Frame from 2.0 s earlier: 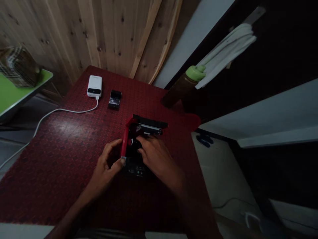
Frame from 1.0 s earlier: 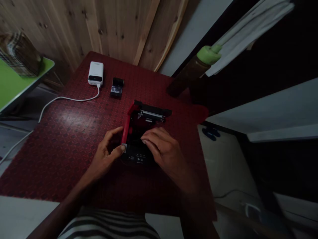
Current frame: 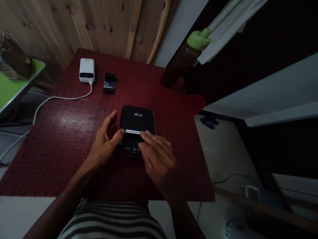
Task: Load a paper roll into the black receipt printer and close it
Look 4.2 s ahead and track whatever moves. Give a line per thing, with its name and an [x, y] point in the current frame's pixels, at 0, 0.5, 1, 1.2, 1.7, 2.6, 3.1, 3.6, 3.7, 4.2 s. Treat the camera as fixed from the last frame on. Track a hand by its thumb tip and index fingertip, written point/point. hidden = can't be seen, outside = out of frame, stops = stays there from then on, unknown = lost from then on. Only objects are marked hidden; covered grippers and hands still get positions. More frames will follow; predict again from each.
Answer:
black paper roll with white end: hidden hidden hidden hidden [136, 130] [134, 125] [140, 124] [165, 124] stops
left hand: [125, 127]/[118, 111] [126, 128]/[122, 113] [121, 135]/[120, 122] stops
right hand: [144, 145]/[135, 145] [144, 146]/[135, 141] [150, 160]/[160, 145] [150, 157]/[160, 143] [150, 158]/[161, 143] [132, 125]/[127, 126] [140, 127]/[136, 125] [161, 123]/[164, 119] [158, 124]/[161, 120] [158, 154]/[159, 143]

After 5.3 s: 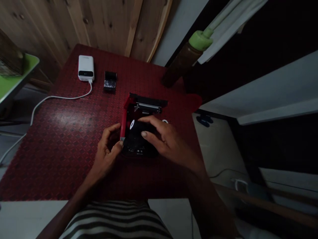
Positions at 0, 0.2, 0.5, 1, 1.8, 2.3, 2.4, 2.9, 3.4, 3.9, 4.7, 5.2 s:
left hand: [124, 139]/[122, 126] [123, 139]/[121, 126] [123, 139]/[122, 126] [124, 139]/[122, 125] [123, 139]/[122, 126] [123, 138]/[121, 125] [124, 138]/[122, 125] [123, 116]/[120, 103] [136, 119]/[129, 110] [132, 130]/[124, 113] [126, 136]/[123, 124] [125, 136]/[123, 123]
right hand: [142, 133]/[135, 126] [141, 130]/[134, 128] [140, 133]/[135, 131] [140, 127]/[135, 128] [136, 135]/[134, 142] [145, 136]/[138, 144] [143, 136]/[138, 144] [149, 134]/[144, 138] [155, 146]/[145, 144] [148, 147]/[143, 147] [144, 159]/[149, 145] [143, 158]/[148, 143]

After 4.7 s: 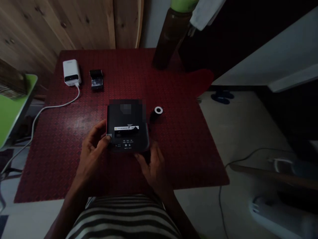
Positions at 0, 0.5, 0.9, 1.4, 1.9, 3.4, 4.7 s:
black and red receipt printer: [127, 127] [127, 127] [127, 124] [126, 122] stops
black paper roll with white end: [157, 114] [157, 114] [157, 114] [157, 114] [157, 114] [157, 114] [127, 121]
black paper roll with white end: [122, 118] [122, 118] [122, 118] [122, 118] [126, 120] [152, 140] hidden
right hand: [136, 152]/[141, 137] [136, 152]/[141, 136] [152, 143]/[151, 129] [135, 110]/[133, 110] [126, 121]/[123, 125] [165, 123]/[163, 117] [128, 123]/[124, 121]

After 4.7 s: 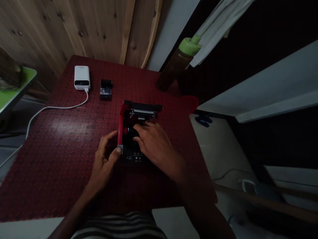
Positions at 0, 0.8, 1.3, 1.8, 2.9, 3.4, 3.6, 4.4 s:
left hand: [119, 145]/[118, 132] [119, 145]/[118, 132] [118, 115]/[115, 101] [129, 133]/[119, 116] [123, 145]/[120, 131] [124, 144]/[120, 130] [124, 144]/[121, 130] [122, 147]/[119, 132]
right hand: [136, 135]/[133, 133] [139, 139]/[129, 144] [144, 139]/[135, 142] [148, 152]/[137, 152] [144, 164]/[159, 144] [142, 162]/[161, 143] [142, 163]/[160, 143] [134, 132]/[127, 133]

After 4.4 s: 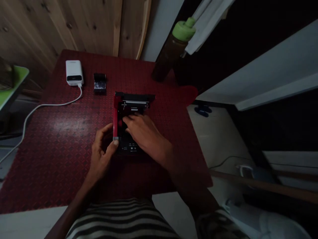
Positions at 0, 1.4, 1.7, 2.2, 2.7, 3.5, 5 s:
black paper roll with white end: [129, 124] [166, 113] [158, 117] stops
black paper roll with white end: hidden [153, 144] [153, 144] [153, 144] [176, 142] [130, 124] [129, 127]
left hand: [117, 139]/[114, 125] [118, 137]/[115, 124] [117, 137]/[114, 124] [116, 137]/[114, 124] [118, 137]/[115, 124] [117, 138]/[113, 124] [115, 134]/[110, 120]
right hand: [129, 125]/[123, 126] [161, 114]/[166, 111] [152, 120]/[155, 114] [156, 149]/[152, 140] [166, 146]/[165, 135] [133, 125]/[126, 125] [133, 128]/[132, 136]

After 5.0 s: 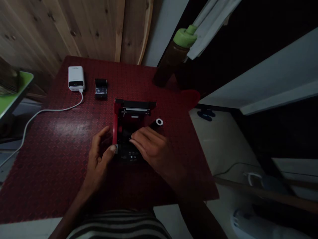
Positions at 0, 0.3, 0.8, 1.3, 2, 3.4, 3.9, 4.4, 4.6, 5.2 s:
black and red receipt printer: [132, 132] [132, 133] [132, 136] [132, 137] [133, 138] [129, 135] stops
black paper roll with white end: [129, 135] [128, 133] [128, 133] [128, 133] [128, 133] [128, 133] [128, 132] [128, 131] [137, 135] [156, 151]
left hand: [114, 142]/[110, 126] [115, 108]/[117, 98] [119, 133]/[110, 117] [120, 136]/[114, 120] [116, 144]/[114, 129] [112, 146]/[111, 131] stops
right hand: [133, 136]/[131, 144] [138, 139]/[132, 146] [140, 151]/[133, 153] [133, 152]/[132, 152] [139, 160]/[147, 147] [154, 137]/[147, 130] [131, 132]/[127, 132] [127, 135]/[128, 133] [137, 139]/[135, 134] [155, 154]/[152, 147]

